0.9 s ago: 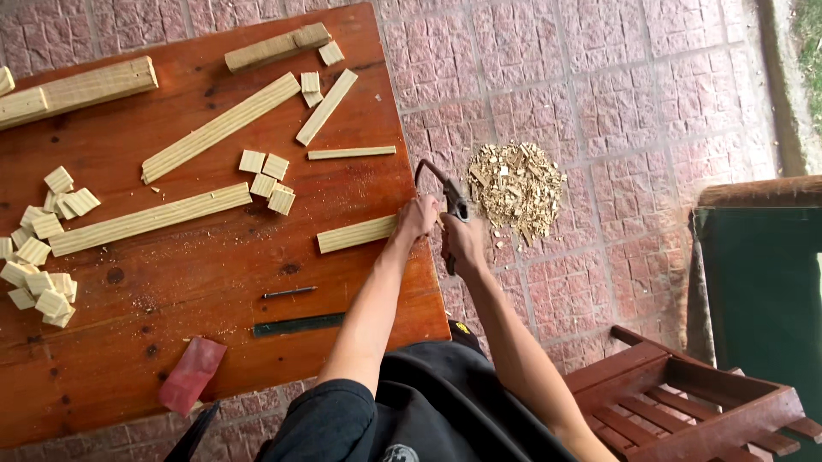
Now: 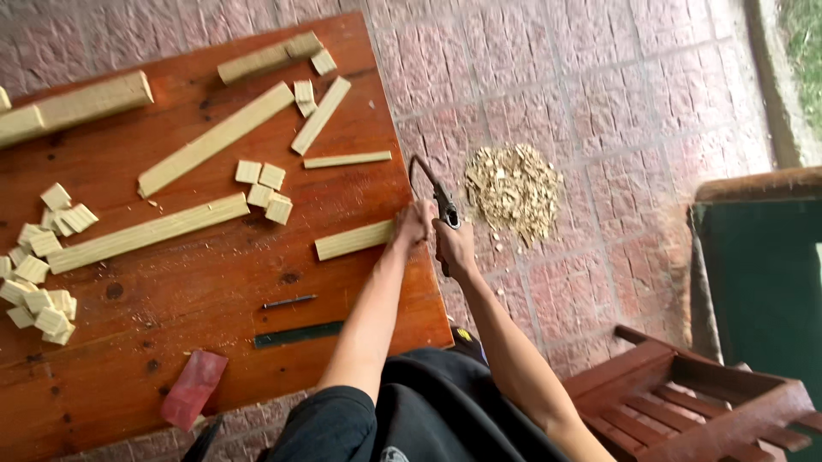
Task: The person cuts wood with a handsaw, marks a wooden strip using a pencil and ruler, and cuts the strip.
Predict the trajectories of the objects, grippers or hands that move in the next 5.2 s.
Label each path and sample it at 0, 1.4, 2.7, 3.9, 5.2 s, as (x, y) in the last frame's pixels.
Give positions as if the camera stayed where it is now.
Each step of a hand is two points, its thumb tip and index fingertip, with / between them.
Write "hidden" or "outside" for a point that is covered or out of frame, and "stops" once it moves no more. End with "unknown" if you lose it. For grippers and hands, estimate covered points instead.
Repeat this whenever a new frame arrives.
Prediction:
right hand: (437, 222)/(439, 239) (434, 201)/(436, 212) (445, 234)/(448, 251) (430, 212)/(436, 230) (440, 232)/(445, 247)

